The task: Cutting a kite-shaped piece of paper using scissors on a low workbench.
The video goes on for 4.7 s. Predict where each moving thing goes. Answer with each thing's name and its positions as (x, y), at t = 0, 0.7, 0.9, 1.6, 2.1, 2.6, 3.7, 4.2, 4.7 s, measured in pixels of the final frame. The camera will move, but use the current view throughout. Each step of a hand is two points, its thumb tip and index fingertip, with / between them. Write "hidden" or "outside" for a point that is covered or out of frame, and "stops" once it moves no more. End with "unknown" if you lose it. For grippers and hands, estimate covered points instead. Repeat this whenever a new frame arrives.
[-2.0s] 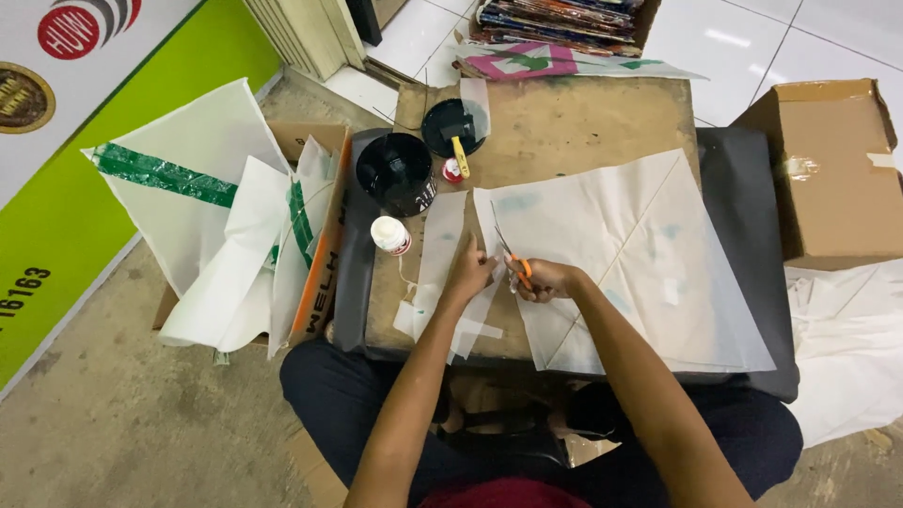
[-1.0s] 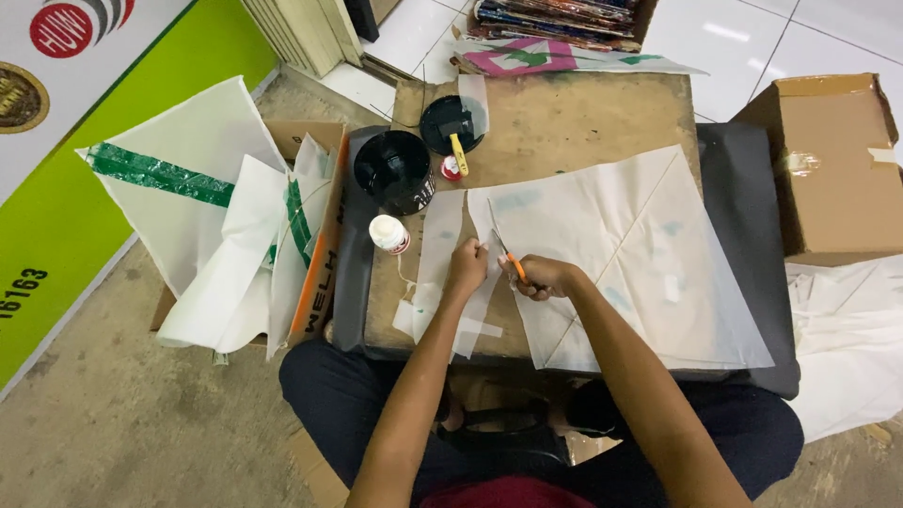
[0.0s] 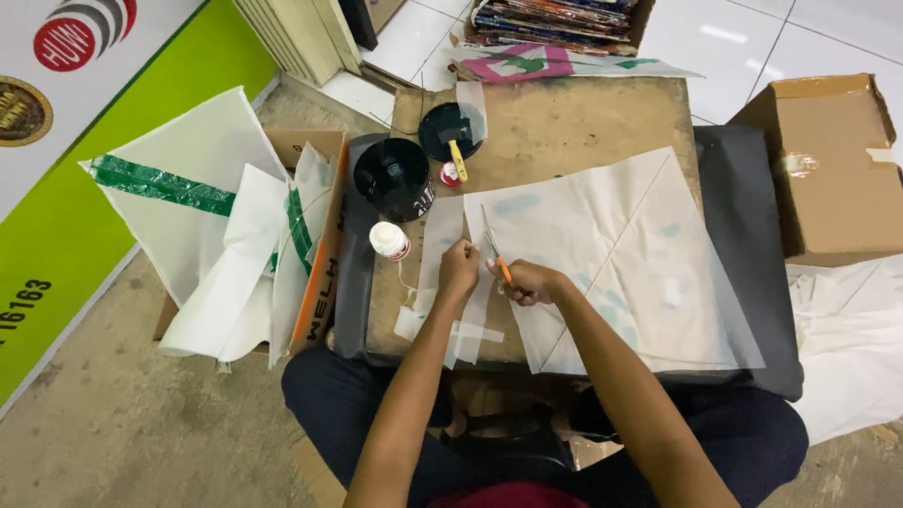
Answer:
orange-handled scissors: (499, 261) (493, 260) (493, 259) (490, 256) (491, 262) (565, 247) (513, 268) (505, 260) (504, 255)
right hand: (489, 279)/(501, 290) (485, 278)/(493, 286) (483, 280)/(491, 288) (481, 275)/(491, 280) (482, 280)/(492, 291) (546, 240)/(542, 238) (504, 251)/(508, 286) (488, 262)/(503, 282) (496, 275)/(505, 283)

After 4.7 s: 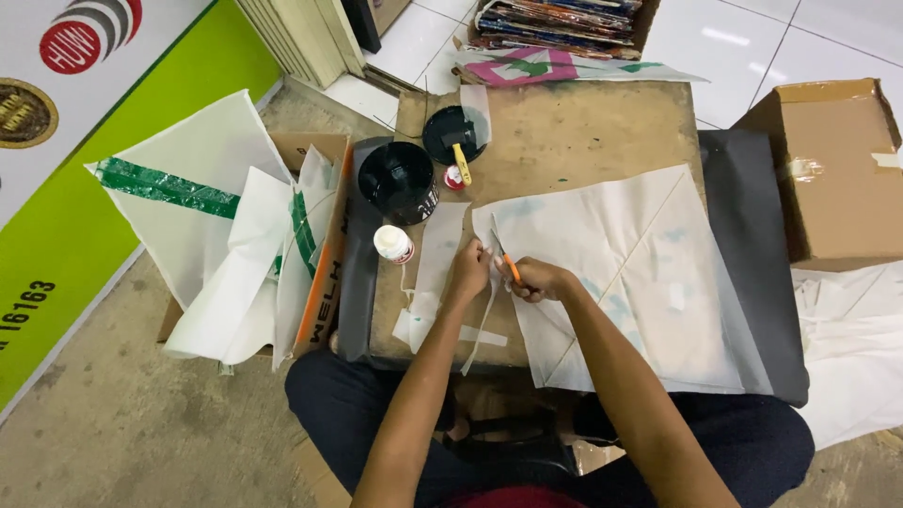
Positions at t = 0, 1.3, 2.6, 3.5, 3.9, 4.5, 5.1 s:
orange-handled scissors: (508, 260) (500, 255) (494, 248) (488, 245) (486, 245) (481, 243) (529, 223)
white paper offcut strip: (484, 316) (473, 315) (471, 319) (468, 321) (469, 323) (467, 320) (456, 305)
left hand: (489, 250)/(485, 254) (486, 254)/(483, 258) (475, 257)/(476, 262) (470, 263)/(475, 267) (470, 264)/(472, 266) (471, 272)/(471, 267) (437, 257)/(429, 243)
right hand: (500, 280)/(509, 288) (495, 277)/(502, 283) (486, 269)/(501, 270) (485, 266)/(494, 269) (481, 267)/(490, 270) (470, 259)/(486, 264) (513, 210)/(507, 222)

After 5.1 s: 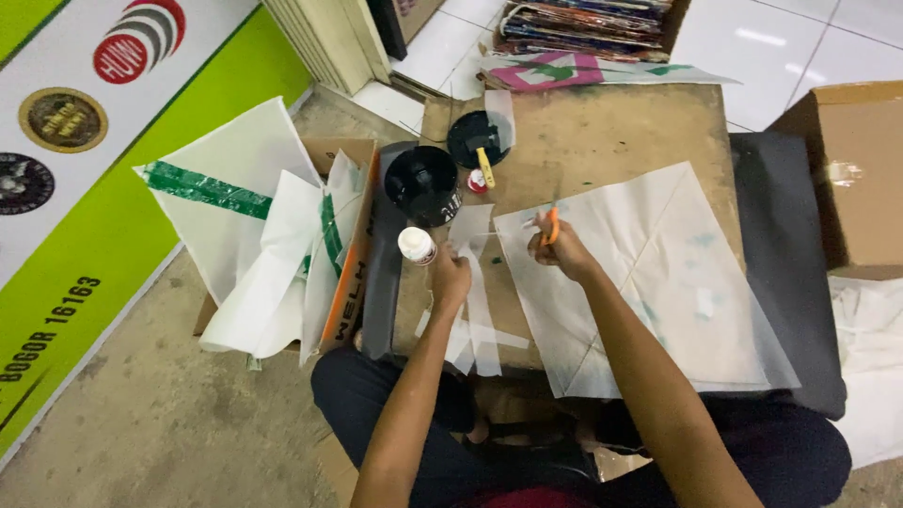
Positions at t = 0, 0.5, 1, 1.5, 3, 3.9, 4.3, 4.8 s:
orange-handled scissors: (552, 224) (608, 255) (663, 267) (661, 287) (650, 298) (679, 298) stops
white paper kite with thin frame: (641, 279) (646, 284) (637, 267) (635, 237) (658, 233) stops
left hand: (459, 257)/(452, 243) (523, 275)/(529, 259) (562, 296)/(554, 264) (583, 300)/(573, 271) (586, 322)/(590, 291) (522, 257)/(525, 245) (530, 277)/(525, 274) (535, 275)/(529, 278)
right hand: (535, 211)/(529, 223) (585, 256)/(593, 240) (636, 262)/(645, 248) (632, 282)/(640, 266) (616, 291)/(645, 270) (645, 287)/(682, 268) stops

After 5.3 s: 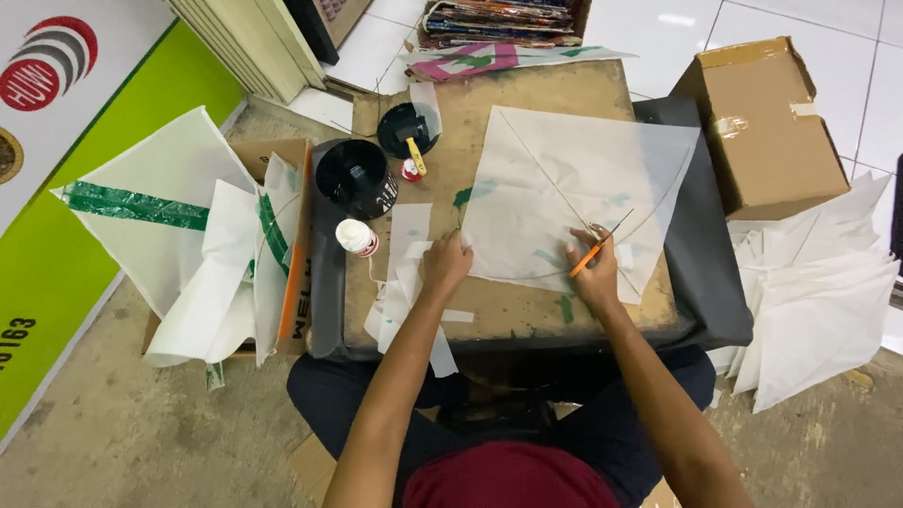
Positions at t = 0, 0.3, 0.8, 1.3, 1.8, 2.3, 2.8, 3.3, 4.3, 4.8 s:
orange-handled scissors: (597, 247) (592, 246) (591, 245) (581, 229) (576, 198) (583, 229) (555, 242) (547, 249) (549, 252) (539, 254)
white paper kite with thin frame: (577, 199) (576, 200) (571, 201) (562, 200) (563, 194) (574, 183) stops
left hand: (467, 250)/(462, 249) (467, 250)/(459, 253) (467, 256)/(463, 261) (473, 266)/(470, 268) (494, 276)/(492, 278) (505, 259)/(502, 255) (506, 265)/(504, 241) (501, 257)/(501, 233) (504, 249)/(500, 227) (499, 249)/(495, 228)
right hand: (566, 245)/(590, 224) (564, 241)/(586, 222) (562, 241)/(583, 222) (552, 229)/(573, 208) (545, 206)/(556, 188) (551, 236)/(553, 219) (526, 251)/(529, 229) (519, 260)/(519, 237) (521, 263)/(520, 242) (515, 265)/(517, 247)

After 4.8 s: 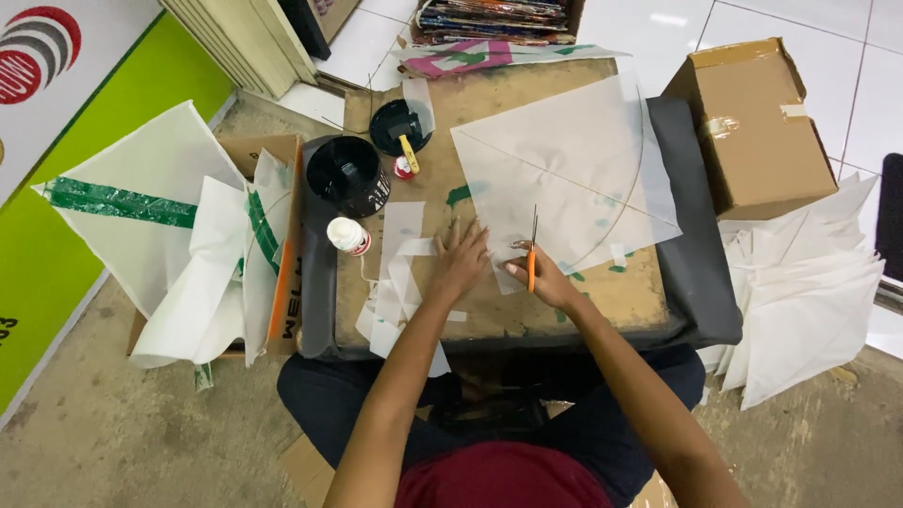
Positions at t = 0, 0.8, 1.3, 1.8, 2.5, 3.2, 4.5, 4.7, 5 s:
orange-handled scissors: (532, 254) (555, 250) (540, 255) (594, 240) (623, 235) (626, 238) (630, 245) stops
white paper kite with thin frame: (566, 181) (566, 180) (566, 180) (566, 179) (558, 194) (538, 201) (552, 199) (532, 184) (523, 180)
left hand: (492, 249)/(487, 228) (487, 252)/(491, 231) (487, 255)/(497, 238) (520, 261)/(516, 239) (487, 244)/(479, 213) (484, 259)/(474, 219) (546, 281)/(544, 245) (530, 270)/(529, 242) (508, 251)/(506, 223)
right hand: (508, 265)/(510, 247) (526, 254)/(524, 238) (514, 263)/(513, 244) (564, 238)/(574, 222) (595, 227)/(606, 215) (598, 231)/(609, 218) (600, 241)/(609, 225) (598, 239)/(607, 226) (598, 244)/(604, 232)

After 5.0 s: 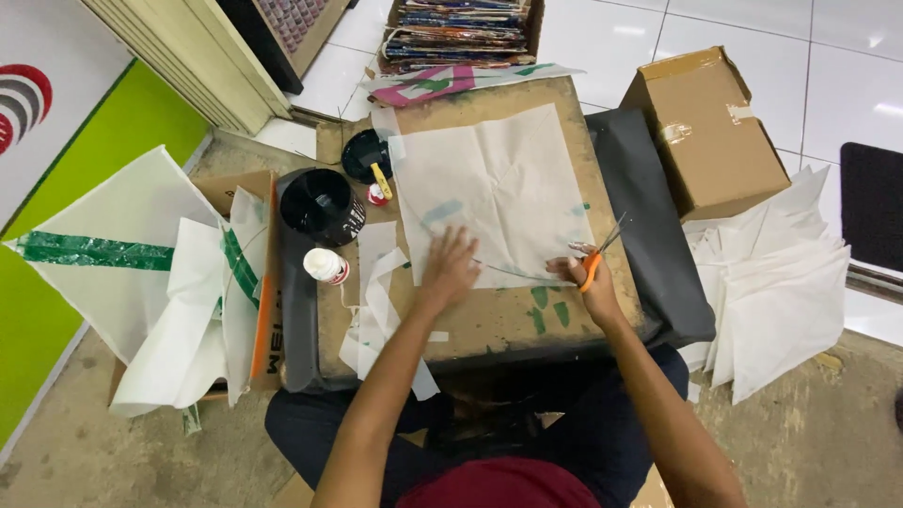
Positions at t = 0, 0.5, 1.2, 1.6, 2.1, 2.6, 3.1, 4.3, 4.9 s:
orange-handled scissors: (597, 257) (610, 265) (618, 266) (608, 267) (582, 303) (577, 284) (578, 264) (577, 292) (578, 284)
white paper kite with thin frame: (490, 200) (502, 204) (538, 219) (501, 186) (499, 184) (496, 180) (490, 178) stops
left hand: (482, 269)/(479, 242) (529, 304)/(536, 277) (531, 285)/(511, 248) (500, 252)/(487, 222) (526, 269)/(523, 247) (540, 270)/(534, 267) (540, 272)/(542, 254) stops
right hand: (566, 256)/(571, 244) (582, 263)/(578, 256) (593, 265)/(586, 255) (580, 267)/(575, 259) (576, 293)/(562, 322) (561, 275)/(553, 296) (559, 260)/(555, 268) (567, 281)/(559, 312) (559, 282)/(559, 302)

